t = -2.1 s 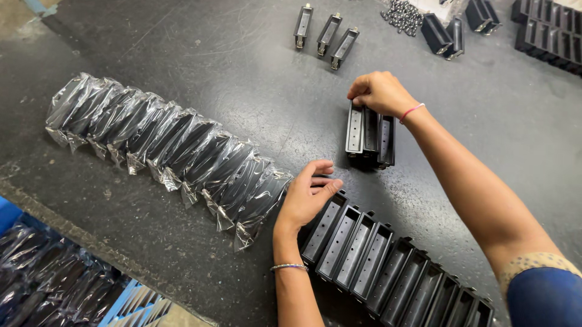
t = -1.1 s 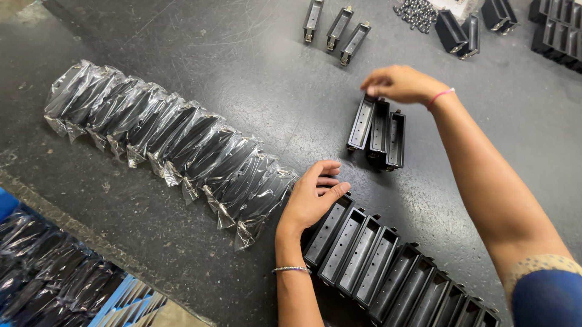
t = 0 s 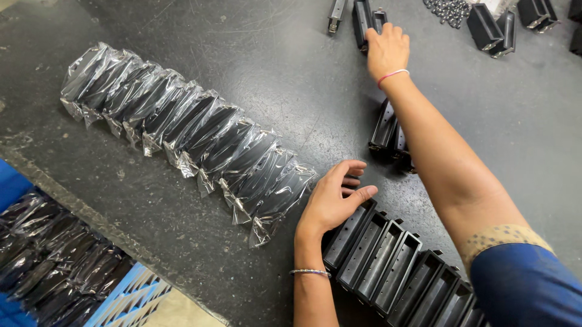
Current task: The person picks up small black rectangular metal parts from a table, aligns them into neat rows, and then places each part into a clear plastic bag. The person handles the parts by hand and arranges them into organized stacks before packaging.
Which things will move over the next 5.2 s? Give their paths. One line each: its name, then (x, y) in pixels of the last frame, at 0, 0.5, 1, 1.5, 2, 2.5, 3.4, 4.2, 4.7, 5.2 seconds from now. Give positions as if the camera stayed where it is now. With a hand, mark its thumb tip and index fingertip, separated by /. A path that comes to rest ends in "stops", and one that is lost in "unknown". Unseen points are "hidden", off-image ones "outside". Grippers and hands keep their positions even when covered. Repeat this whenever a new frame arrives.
pair of black metal housings: (369, 24) (394, 54) (451, 147) (447, 139) (448, 133) (441, 136) stops
black rectangular metal housing: (336, 13) (336, 13) (336, 13) (336, 13) (336, 13) (337, 16) (370, 115) (361, 122) stops
left hand: (374, 190)/(363, 165) (372, 190)/(361, 165) (372, 189)/(362, 166) (369, 190)/(359, 167) (371, 189)/(361, 165) (377, 192)/(364, 166) (369, 186)/(359, 162) (311, 166)/(312, 149) (335, 164)/(334, 154) (344, 247)/(342, 212)
right hand: (371, 36)/(367, 33) (410, 64)/(410, 55) (453, 174)/(457, 163) (448, 163)/(456, 141) (445, 110)/(449, 102) (327, 38)/outside (365, 142)/(370, 132) outside outside outside

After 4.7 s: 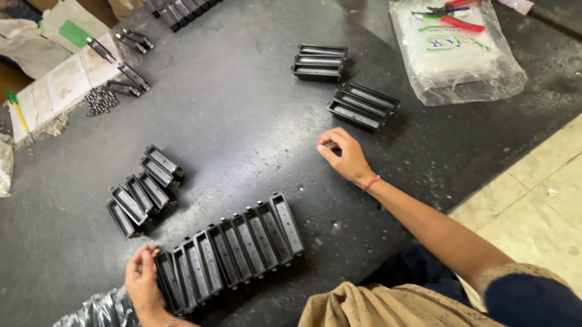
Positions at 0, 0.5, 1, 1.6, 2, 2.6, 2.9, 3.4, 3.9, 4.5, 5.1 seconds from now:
black rectangular metal housing: (355, 115) (348, 114) (330, 160) (283, 235) (294, 241) (306, 237) (329, 243) (331, 249) (324, 224) (299, 220) (294, 219)
black rectangular metal housing: (363, 105) (363, 105) (363, 105) (363, 105) (363, 105) (363, 105) (363, 105) (363, 105) (363, 105) (363, 105) (354, 117)
left hand: (145, 250)/(145, 242) (148, 298)/(135, 285) (321, 232)/(306, 210) (282, 242)/(292, 226) (297, 245)/(304, 231) (319, 237)/(301, 226) (315, 250)/(314, 225) (325, 250)/(322, 226) (323, 241)/(303, 225) (309, 253)/(302, 249) (307, 253)/(286, 238)
right hand: (320, 147)/(321, 144) (352, 135)/(350, 122) (347, 170)/(345, 161) (332, 242)/(327, 223) (333, 240)/(333, 226) (350, 208)/(344, 190) (340, 247)/(330, 225) (339, 246)/(331, 229) (338, 217)/(334, 213) (305, 212)/(309, 208) (366, 129)/(371, 125)

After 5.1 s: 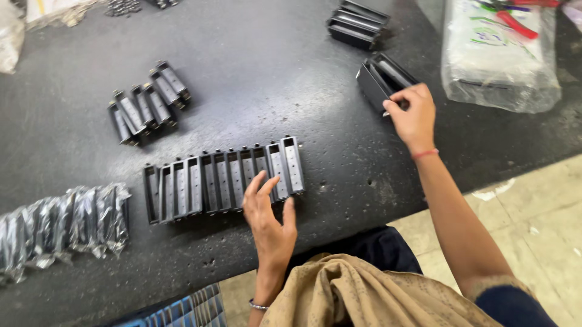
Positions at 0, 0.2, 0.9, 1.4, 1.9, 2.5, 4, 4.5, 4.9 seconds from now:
black rectangular metal housing: (377, 88) (314, 129) (257, 192) (284, 184) (293, 196) (313, 193) (299, 159) stops
black rectangular metal housing: (397, 73) (397, 73) (397, 73) (397, 73) (397, 73) (397, 73) (281, 173) (256, 187) (265, 183)
left hand: (291, 200)/(276, 179) (296, 190)/(277, 168) (253, 196)/(260, 179) (293, 194)/(275, 174) (297, 201)/(298, 180) (318, 191)/(307, 167) (281, 186)/(272, 167) (246, 192)/(249, 179) (264, 186)/(252, 173)
right hand: (386, 103)/(392, 100) (345, 144)/(345, 142) (297, 205)/(298, 195) (323, 182)/(324, 160) (311, 200)/(307, 185) (337, 194)/(332, 187) (312, 182)/(311, 172) (298, 196)/(296, 187) (309, 189)/(305, 176)

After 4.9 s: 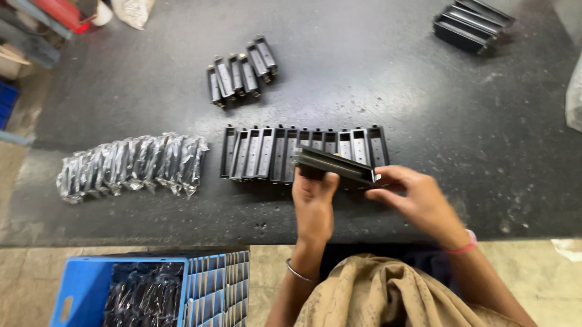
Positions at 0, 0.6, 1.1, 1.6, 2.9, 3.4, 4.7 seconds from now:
black rectangular metal housing: (335, 168) (362, 183) (362, 186) (419, 144) (392, 147) stops
black rectangular metal housing: (461, 37) (461, 37) (461, 37) (461, 37) (416, 115) (323, 176) (328, 170)
left hand: (334, 171)/(324, 155) (355, 191)/(365, 169) (356, 184)/(354, 165) (348, 182)/(336, 161) (363, 181)/(358, 161) (314, 179)/(329, 168) (323, 174)/(331, 164)
right hand: (375, 186)/(374, 172) (376, 191)/(375, 172) (394, 187)/(389, 170) (422, 156)/(427, 153) (439, 142)/(434, 136) (361, 193)/(361, 181) (367, 188)/(369, 180)

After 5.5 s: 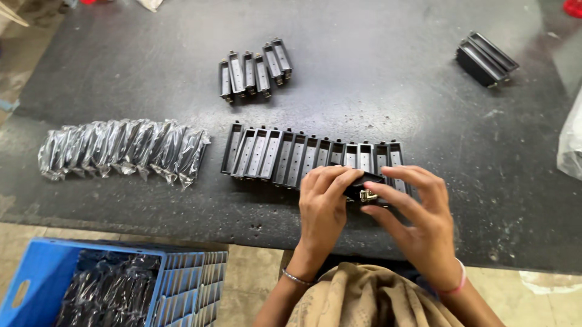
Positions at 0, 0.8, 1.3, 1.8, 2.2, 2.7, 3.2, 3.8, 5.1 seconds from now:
black rectangular metal housing: (364, 188) (364, 165) (410, 129) (372, 57) (319, 7) outside outside stops
black rectangular metal housing: (482, 65) (482, 65) (482, 65) (482, 65) (482, 65) (482, 65) (482, 65) (482, 65) (217, 94)
left hand: (345, 187)/(356, 168) (365, 178)/(386, 169) (239, 106)/(227, 92) (234, 114)/(232, 104) (239, 116)/(236, 105) (239, 120)/(237, 111) (239, 121)/(236, 112) (232, 128)/(231, 116) (209, 100)/(211, 95)
right hand: (368, 209)/(373, 186) (396, 181)/(385, 167) (440, 151)/(433, 146) (385, 68)/(390, 68) (327, 15)/(333, 12) outside outside (320, 54)/(325, 49) (220, 92)/(219, 73)

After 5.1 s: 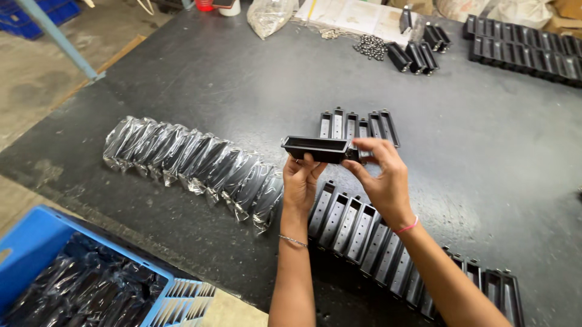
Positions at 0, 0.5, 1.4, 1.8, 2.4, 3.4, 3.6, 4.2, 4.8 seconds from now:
black rectangular metal housing: (316, 149) (317, 150) (335, 156) (334, 156) (354, 164) (402, 182) stops
black rectangular metal housing: outside outside outside outside outside (558, 197) (445, 161) (329, 153) (337, 151)
left hand: (309, 155)/(311, 150) (311, 154)/(313, 149) (334, 161)/(340, 148) (330, 161)/(336, 147) (341, 170)/(332, 147) (319, 161)/(319, 151) (340, 168)/(339, 154) (322, 158)/(322, 151) (341, 157)/(332, 141)
right hand: (344, 163)/(352, 144) (347, 161)/(351, 153) (342, 165)/(341, 156) (339, 164)/(336, 155) (359, 180)/(364, 160) (572, 206)/(575, 208) (472, 180)/(463, 172) (363, 167)/(363, 160) (369, 157)/(374, 138)

